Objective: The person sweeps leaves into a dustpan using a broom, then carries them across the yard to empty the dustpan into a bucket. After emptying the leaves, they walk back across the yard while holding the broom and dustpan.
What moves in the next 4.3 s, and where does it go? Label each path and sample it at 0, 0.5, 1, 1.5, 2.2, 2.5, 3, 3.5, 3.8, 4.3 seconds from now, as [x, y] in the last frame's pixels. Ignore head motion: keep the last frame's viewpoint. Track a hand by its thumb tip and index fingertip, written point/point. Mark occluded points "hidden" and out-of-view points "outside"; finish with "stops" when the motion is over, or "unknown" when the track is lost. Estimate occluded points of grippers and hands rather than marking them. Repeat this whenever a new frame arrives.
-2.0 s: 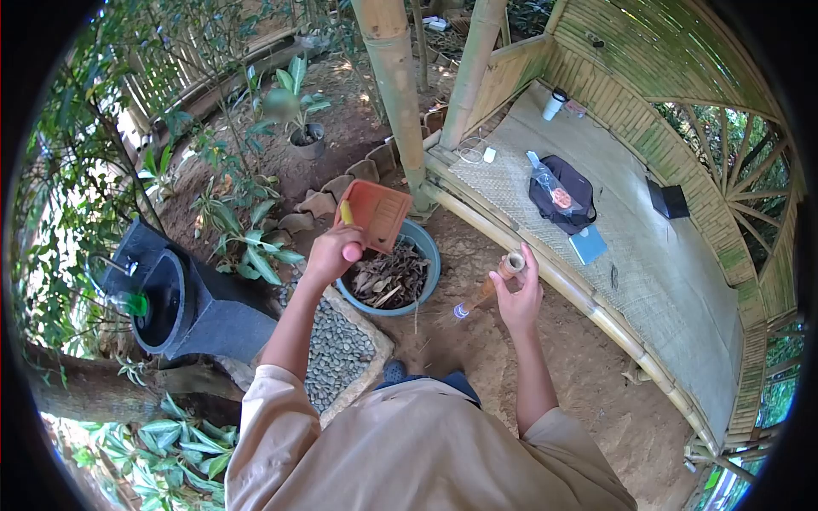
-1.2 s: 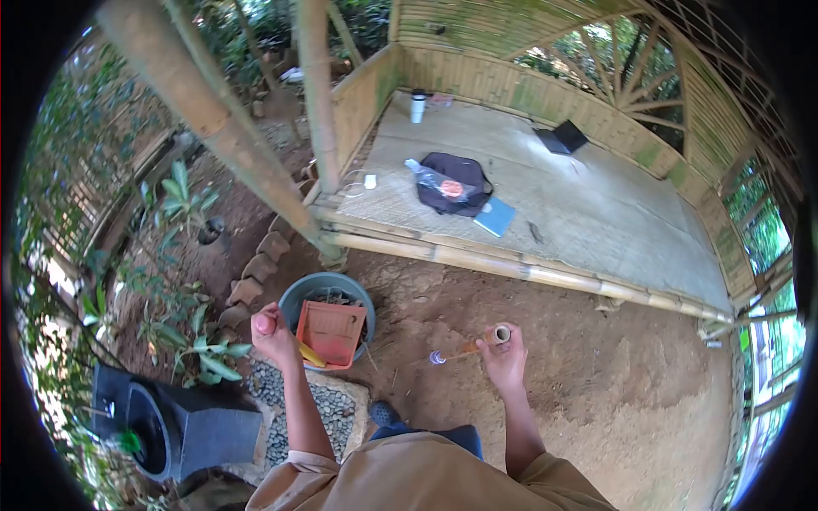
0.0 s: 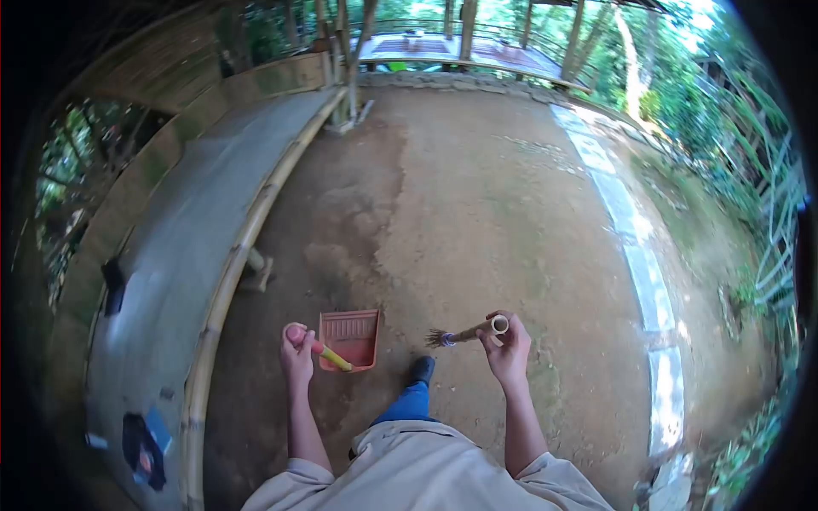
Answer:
orange long-handled dustpan: [349, 340] [450, 231] [530, 201] [584, 185] [638, 177] [658, 185] [683, 192] [696, 195] [707, 196] [716, 208]
bamboo-handled stick broom: [467, 335] [555, 262] [612, 237] [646, 225] [683, 200] [695, 208] [712, 217] [724, 215] [732, 215] [738, 226]
left hand: [309, 332]/[303, 329] [427, 215]/[421, 210] [509, 179]/[506, 175] [569, 165]/[568, 162] [632, 166]/[631, 164] [651, 171]/[651, 169] [675, 176]/[675, 174] [692, 185]/[691, 184] [702, 187]/[702, 185] [710, 195]/[710, 193]
right hand: [479, 333]/[493, 317] [573, 264]/[586, 258] [625, 242]/[634, 238] [654, 229]/[660, 226] [691, 206]/[697, 207] [701, 212]/[707, 214] [716, 219]/[720, 220] [729, 219]/[733, 221] [736, 219]/[740, 220] [741, 230]/[744, 230]

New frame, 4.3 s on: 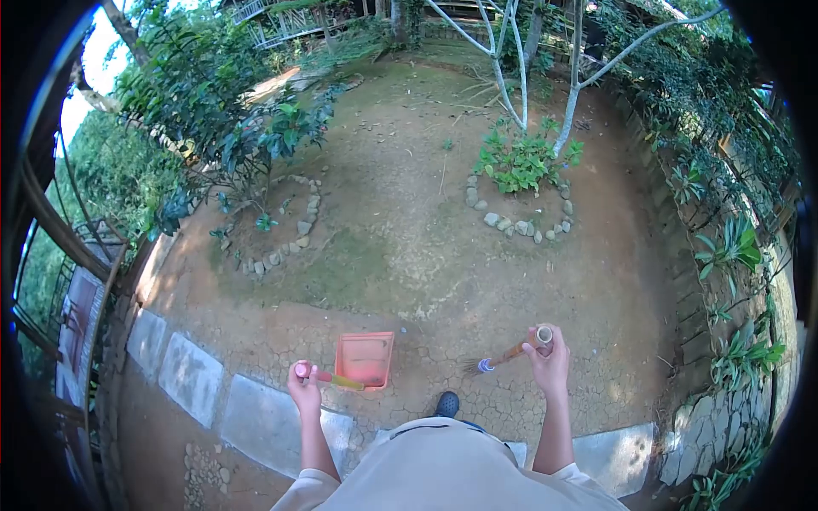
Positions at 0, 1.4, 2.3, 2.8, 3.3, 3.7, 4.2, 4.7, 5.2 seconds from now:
orange long-handled dustpan: [364, 359] [374, 138] [381, 103] [366, 91] [367, 88] [369, 83] [370, 80] [362, 90] [360, 97]
bamboo-handled stick broom: [506, 356] [423, 101] [413, 78] [393, 73] [384, 71] [391, 70] [397, 78] [388, 75] [382, 77]
left hand: [315, 369]/[306, 363] [357, 142]/[353, 141] [369, 106]/[365, 105] [367, 93]/[364, 94] [366, 91]/[363, 91] [365, 85]/[362, 85] [365, 82]/[363, 83] [361, 92]/[358, 92] [360, 99]/[357, 99]
right hand: [526, 348]/[537, 329] [432, 101]/[432, 94] [423, 72]/[422, 75] [407, 64]/[405, 69] [395, 67]/[395, 70] [403, 64]/[402, 69] [409, 72]/[408, 78] [400, 71]/[400, 73] [395, 68]/[395, 73]

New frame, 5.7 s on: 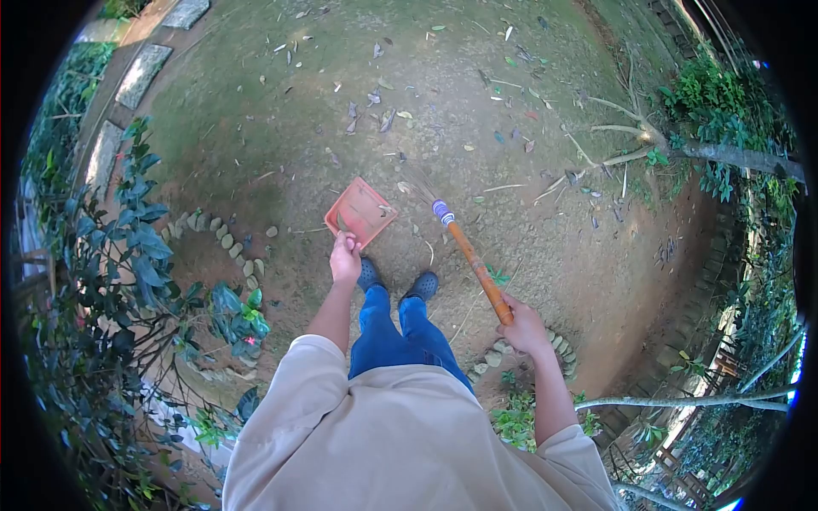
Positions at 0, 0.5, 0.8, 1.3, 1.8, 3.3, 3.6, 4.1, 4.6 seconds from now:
orange long-handled dustpan: [360, 213] [379, 215] [381, 217] [384, 210] [383, 206] [385, 203] [409, 210] [441, 216] [437, 213]
bamboo-handled stick broom: [467, 248] [471, 259] [470, 278] [498, 232] [488, 246] [498, 244] [529, 271] [530, 283] [546, 302]
small pile of fallen leaves: [358, 216] [371, 216] [368, 219] [369, 213] [370, 207] [370, 206] [395, 208] [426, 211] [425, 206]
left hand: [357, 245]/[352, 239] [367, 246]/[363, 239] [370, 246]/[365, 238] [367, 229]/[362, 222] [369, 224]/[364, 216] [365, 227]/[359, 220] [392, 233]/[389, 224] [418, 232]/[418, 222] [417, 235]/[420, 227]
right hand: [503, 328]/[505, 295] [503, 331]/[504, 302] [515, 356]/[514, 324] [525, 300]/[529, 272] [542, 311]/[536, 281] [533, 320]/[535, 292] [545, 343]/[552, 319] [543, 348]/[549, 328] [550, 368]/[557, 349]

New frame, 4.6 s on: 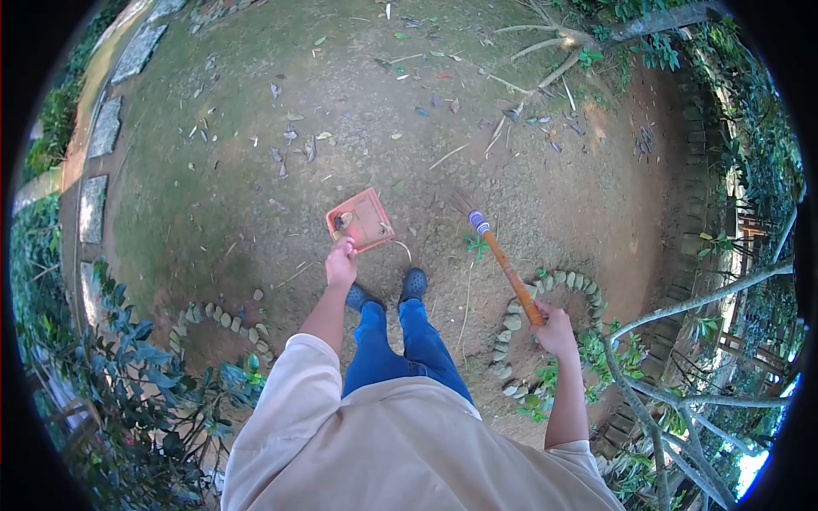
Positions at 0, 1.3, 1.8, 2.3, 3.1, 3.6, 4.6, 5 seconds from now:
orange long-handled dustpan: [360, 221] [360, 226] [335, 236] [316, 243] [243, 278] [241, 266] [263, 287] [265, 288]
bamboo-handled stick broom: [501, 261] [456, 264] [449, 242] [410, 266] [292, 196] [265, 170] [285, 196] [290, 215]
small pile of fallen leaves: [346, 221] [346, 227] [324, 238] [305, 248] [239, 287] [240, 276] [263, 296] [265, 299]
left hand: [351, 251]/[351, 242] [343, 253]/[339, 245] [323, 266]/[318, 260] [307, 276]/[300, 270] [256, 303]/[248, 304] [263, 286]/[257, 289] [281, 306]/[274, 308] [286, 308]/[278, 310]
right hand: [533, 329]/[537, 304] [515, 339]/[514, 310] [493, 313]/[494, 285] [483, 340]/[480, 308] [373, 210]/[357, 184] [327, 130]/[311, 130] [352, 168]/[334, 159] [363, 173]/[345, 166]

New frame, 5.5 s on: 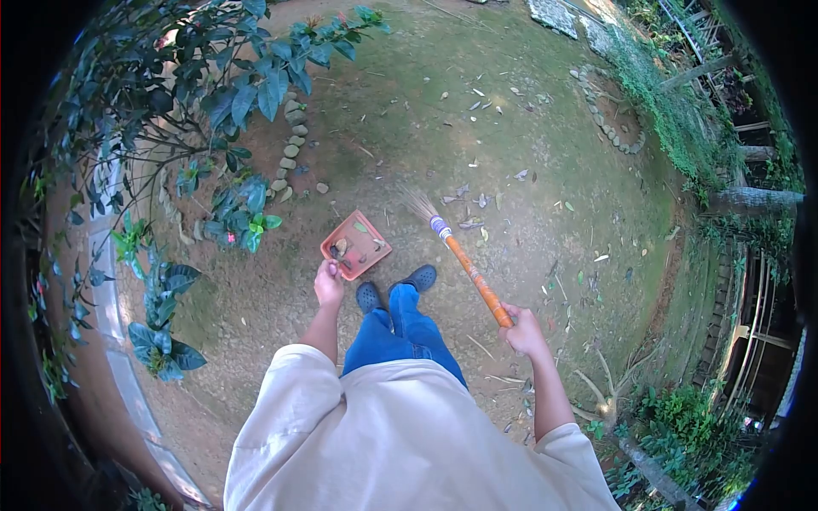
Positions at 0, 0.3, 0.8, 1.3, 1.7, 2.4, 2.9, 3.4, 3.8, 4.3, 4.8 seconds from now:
orange long-handled dustpan: [355, 245] [355, 245] [353, 246] [339, 251] [338, 252] [337, 257] [334, 262] [335, 256] [349, 221] [370, 182] [381, 170]
bamboo-handled stick broom: [465, 262] [447, 281] [458, 270] [439, 275] [439, 288] [445, 271] [425, 301] [450, 265] [459, 224] [461, 169] [490, 164]
small pile of fallen leaves: [345, 247] [344, 246] [343, 248] [330, 253] [330, 254] [328, 259] [327, 265] [326, 260] [338, 225] [362, 186] [373, 174]
left hand: [338, 272]/[334, 264] [339, 269]/[335, 261] [333, 271]/[328, 264] [322, 276]/[318, 269] [323, 276]/[319, 268] [317, 282]/[312, 275] [318, 286]/[313, 278] [316, 276]/[311, 268] [331, 246]/[324, 238] [355, 208]/[349, 201] [357, 192]/[352, 186]
right hand: [504, 330]/[504, 303] [498, 339]/[492, 314] [505, 340]/[504, 311] [488, 336]/[483, 310] [497, 354]/[492, 324] [493, 336]/[491, 310] [486, 357]/[478, 330] [500, 339]/[500, 308] [503, 290]/[503, 263] [516, 213]/[506, 196] [553, 212]/[541, 195]

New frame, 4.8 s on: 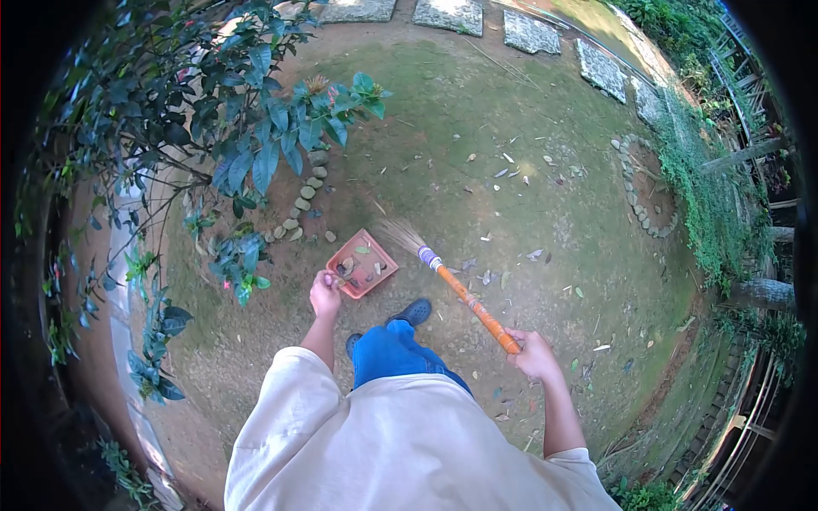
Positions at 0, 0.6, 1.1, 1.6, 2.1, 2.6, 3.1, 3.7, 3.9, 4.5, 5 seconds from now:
orange long-handled dustpan: [362, 263] [397, 246] [418, 241] [413, 236] [399, 233] [395, 232] [365, 222] [361, 216] [373, 215] [432, 246] [443, 263]
bamboo-handled stick broom: [460, 290] [498, 297] [497, 321] [453, 329] [461, 320] [449, 313] [436, 270] [420, 289] [440, 300] [475, 353] [453, 359]
small pile of fallen leaves: [353, 266] [386, 245] [409, 236] [405, 231] [391, 228] [386, 227] [355, 219] [353, 214] [365, 212] [425, 238] [437, 255]
left hand: [335, 282]/[330, 275] [362, 261]/[360, 252] [384, 244]/[386, 235] [378, 239]/[380, 230] [367, 237]/[369, 228] [352, 235]/[353, 227] [327, 230]/[325, 221] [328, 220]/[326, 211] [337, 222]/[336, 212] [403, 243]/[408, 235] [412, 255]/[417, 248]
right hand: [510, 357]/[508, 332] [517, 376]/[524, 350] [483, 387]/[498, 370] [446, 413]/[462, 392] [448, 391]/[465, 372] [439, 399]/[456, 378] [437, 348]/[449, 327] [429, 377]/[440, 354] [434, 388]/[450, 368] [440, 413]/[460, 404] [425, 439]/[440, 424]

